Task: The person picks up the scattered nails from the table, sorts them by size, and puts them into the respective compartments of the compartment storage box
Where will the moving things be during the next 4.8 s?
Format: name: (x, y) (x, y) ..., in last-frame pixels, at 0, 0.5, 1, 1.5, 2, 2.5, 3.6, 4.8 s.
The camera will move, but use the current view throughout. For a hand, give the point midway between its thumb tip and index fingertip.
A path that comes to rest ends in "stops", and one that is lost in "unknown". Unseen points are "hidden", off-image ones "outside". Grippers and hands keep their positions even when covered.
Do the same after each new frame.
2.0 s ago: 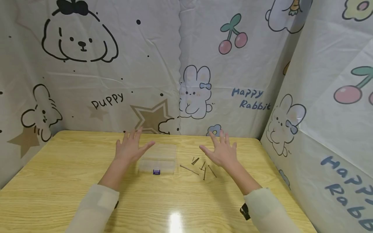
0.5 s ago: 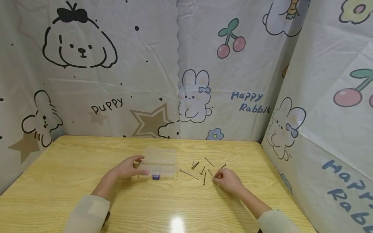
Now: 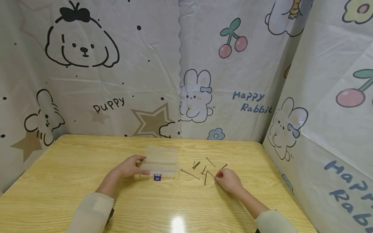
long metal nail: (212, 175) (212, 175) (210, 172) (202, 169) (191, 166) (181, 165) (158, 163) (151, 163)
right hand: (214, 177) (215, 176) (211, 172) (203, 169) (194, 167) (184, 166) (163, 163) (156, 163)

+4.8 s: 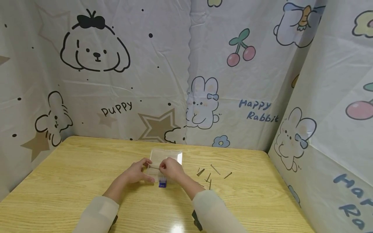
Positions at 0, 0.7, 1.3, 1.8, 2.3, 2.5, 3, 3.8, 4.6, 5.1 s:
right hand: (161, 168) (160, 167) (169, 164) (191, 163) (209, 164) (214, 165) (220, 169) (218, 172) (219, 171) (214, 170)

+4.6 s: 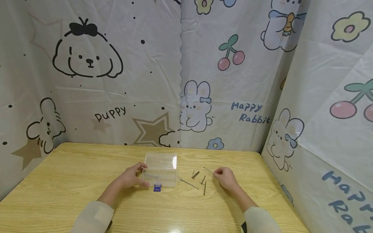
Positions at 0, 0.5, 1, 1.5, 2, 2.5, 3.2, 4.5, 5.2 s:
long metal nail: (209, 171) (205, 170) (198, 170) (191, 168) (182, 168) (170, 170) (157, 171) (151, 171) (151, 172)
right hand: (213, 172) (209, 172) (203, 172) (196, 170) (187, 170) (176, 171) (164, 172) (158, 172) (158, 172)

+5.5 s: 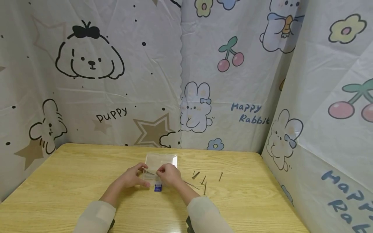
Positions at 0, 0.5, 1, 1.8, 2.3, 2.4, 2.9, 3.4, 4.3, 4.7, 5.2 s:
extra-long metal nail: (190, 184) (190, 184) (190, 184) (190, 184) (188, 183) (188, 183) (188, 183) (189, 182) (189, 177) (183, 176) (177, 174)
right hand: (158, 172) (161, 171) (175, 168) (188, 176) (192, 182) (192, 183) (192, 184) (193, 183) (194, 177) (189, 177) (183, 175)

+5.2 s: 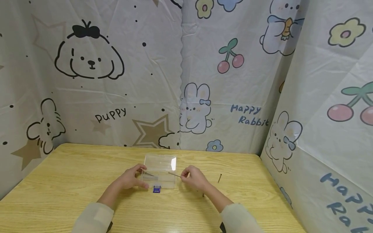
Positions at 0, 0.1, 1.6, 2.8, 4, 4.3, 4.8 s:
extra-long metal nail: (176, 175) (174, 174) (152, 175) stops
right hand: (182, 176) (180, 175) (161, 176) (157, 174) (172, 170) (183, 170) (196, 171)

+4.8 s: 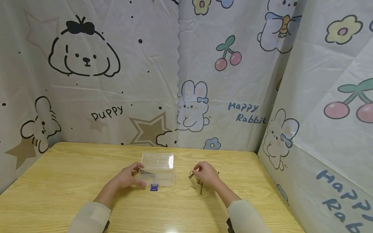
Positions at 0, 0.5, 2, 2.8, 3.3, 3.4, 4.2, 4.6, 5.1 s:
medium metal nail: (202, 188) (202, 188) (201, 188) (203, 184) (196, 185) (193, 185) (184, 180) (179, 178) (176, 175)
right hand: (193, 169) (200, 176) (205, 186) (206, 183) (200, 183) (197, 184) (189, 179) (184, 178) (181, 175)

